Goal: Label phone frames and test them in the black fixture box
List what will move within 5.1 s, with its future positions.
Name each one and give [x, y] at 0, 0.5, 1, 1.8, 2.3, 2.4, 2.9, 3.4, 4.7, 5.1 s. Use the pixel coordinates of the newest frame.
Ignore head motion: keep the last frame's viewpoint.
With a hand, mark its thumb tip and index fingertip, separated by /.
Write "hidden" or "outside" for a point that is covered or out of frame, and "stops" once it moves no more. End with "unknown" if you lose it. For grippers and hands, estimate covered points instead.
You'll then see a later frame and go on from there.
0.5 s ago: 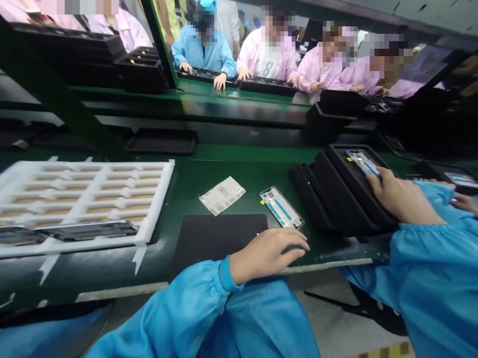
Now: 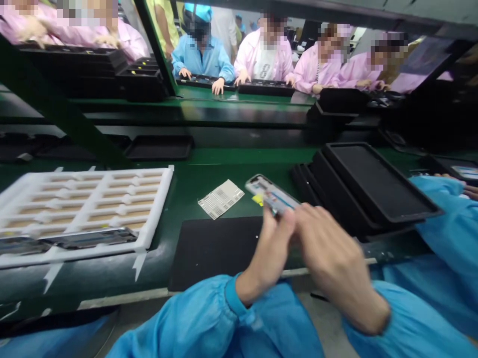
phone frame with blue strips: [273, 197] [234, 223] [216, 228] [219, 231] [217, 233] [216, 229] [219, 227] [228, 225] [216, 220] [213, 224]
shallow black tray: [377, 181] [368, 170] [236, 150] [199, 146] stops
left hand: [294, 210]/[281, 189] [240, 217]/[242, 216] [228, 221]/[232, 218] [231, 227]/[229, 227] [231, 228]/[229, 228] [228, 228]/[227, 228] [229, 235]/[233, 226] [226, 233]/[229, 231] [221, 228]/[231, 224] [225, 214]/[229, 215]
right hand: [303, 233]/[292, 213] [362, 177]/[367, 179] [231, 152]/[232, 155] [241, 197]/[239, 202] [248, 177]/[250, 181] [246, 184]/[249, 184] [239, 228]/[233, 223] [248, 232]/[245, 229] [236, 199]/[236, 202] [236, 200]/[235, 204]

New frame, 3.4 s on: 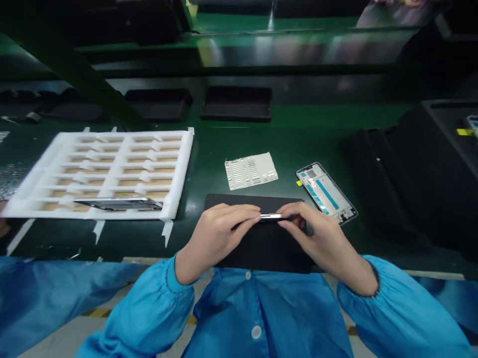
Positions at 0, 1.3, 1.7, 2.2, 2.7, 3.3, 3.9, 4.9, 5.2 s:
phone frame with blue strips: [265, 217] [254, 214] [244, 207] [244, 207] [246, 213] [240, 224] [236, 224] [195, 192] [128, 179]
left hand: [256, 219]/[260, 217] [250, 212]/[262, 208] [252, 191]/[257, 192] [252, 193]/[257, 192] [246, 212]/[256, 205] [236, 229]/[241, 224] [232, 232]/[241, 226] [147, 263]/[127, 258] [124, 289]/[125, 283]
right hand: [285, 221]/[281, 216] [266, 173]/[264, 176] [266, 174]/[264, 179] [274, 152]/[274, 157] [269, 203]/[267, 187] [256, 220]/[249, 223] [250, 228]/[240, 225] [211, 196]/[219, 195] [147, 177]/[149, 180]

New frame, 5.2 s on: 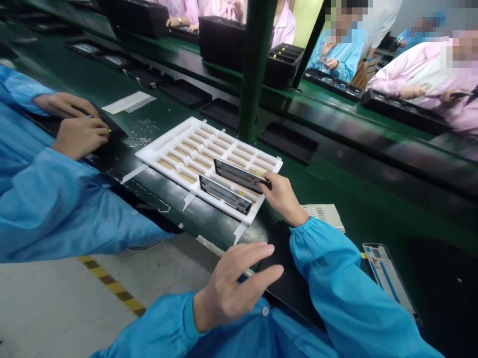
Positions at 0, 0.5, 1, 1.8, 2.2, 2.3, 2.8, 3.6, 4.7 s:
phone frame with blue strips: outside outside outside [418, 264] [354, 254] [349, 252] [324, 248] [325, 254] [365, 266]
shallow black tray: outside outside outside outside outside [447, 177] [338, 159] stops
left hand: [268, 272]/[280, 269] [285, 278]/[309, 286] outside [425, 259]/[410, 242] [356, 248]/[350, 248] [351, 247]/[348, 244] [332, 242]/[328, 241] [333, 248]/[327, 245] [358, 273]/[363, 272]
right hand: [260, 183]/[259, 186] [298, 190]/[295, 179] outside outside outside [434, 211]/[437, 204] [339, 204]/[336, 206] [369, 215]/[362, 218] [374, 280]/[378, 282]

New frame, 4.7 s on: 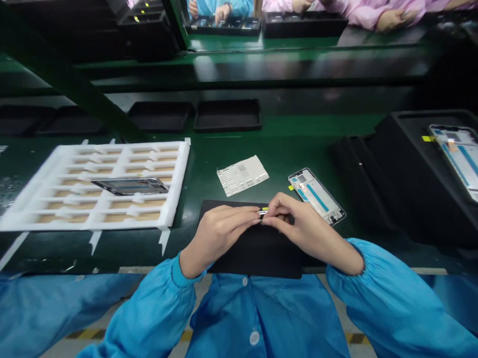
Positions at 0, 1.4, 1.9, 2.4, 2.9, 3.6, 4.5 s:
phone frame with blue strips: [258, 213] [239, 209] [236, 211] [240, 214] [239, 223] [230, 228] [226, 227]
left hand: [254, 223]/[260, 218] [248, 194]/[252, 196] [243, 195]/[246, 197] [239, 207]/[246, 205] [232, 231]/[246, 220] [223, 233]/[231, 227] [224, 234]/[228, 229]
right hand: [266, 221]/[270, 221] [260, 173]/[258, 177] [255, 169]/[258, 173] [269, 174]/[271, 176] [274, 197]/[272, 193] [249, 232]/[230, 224] [234, 232]/[230, 227]

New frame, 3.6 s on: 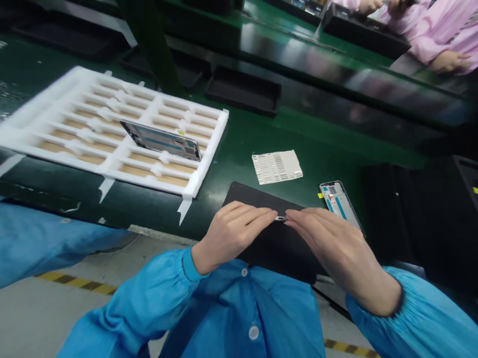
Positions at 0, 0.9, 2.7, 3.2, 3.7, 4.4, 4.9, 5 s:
phone frame with blue strips: [278, 218] [273, 216] [45, 155] [116, 227] [316, 264] [303, 222] [295, 223] [291, 230]
left hand: [266, 221]/[277, 217] [268, 222]/[275, 218] [16, 143]/[29, 144] [80, 213]/[114, 195] [284, 259]/[297, 241] [265, 235]/[265, 229] [264, 237]/[262, 234] [263, 237]/[260, 227]
right hand: [299, 228]/[284, 215] [287, 224]/[276, 217] unknown

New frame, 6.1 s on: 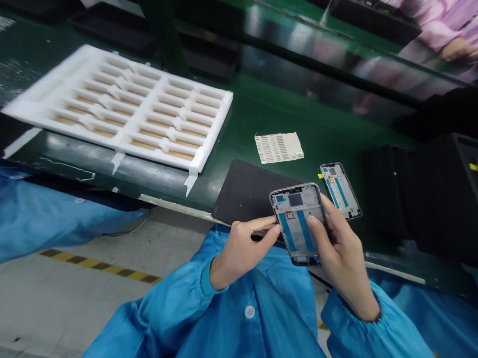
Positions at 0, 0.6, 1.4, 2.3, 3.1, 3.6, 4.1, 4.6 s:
phone frame with blue strips: [300, 224] [301, 227] [304, 233] [300, 236] [282, 204] [300, 220] [294, 224] [311, 236]
left hand: [279, 228]/[286, 219] [280, 225]/[290, 214] [280, 229]/[290, 221] [278, 229]/[290, 222] [260, 213]/[266, 210] [275, 219]/[281, 218] [276, 224]/[282, 220] [272, 229]/[282, 208]
right hand: [310, 219]/[314, 192] [309, 232]/[321, 200] [310, 236]/[326, 205] [300, 246]/[320, 220] [302, 218]/[288, 186] [311, 214]/[322, 181] [302, 235]/[317, 205] [306, 244]/[340, 221]

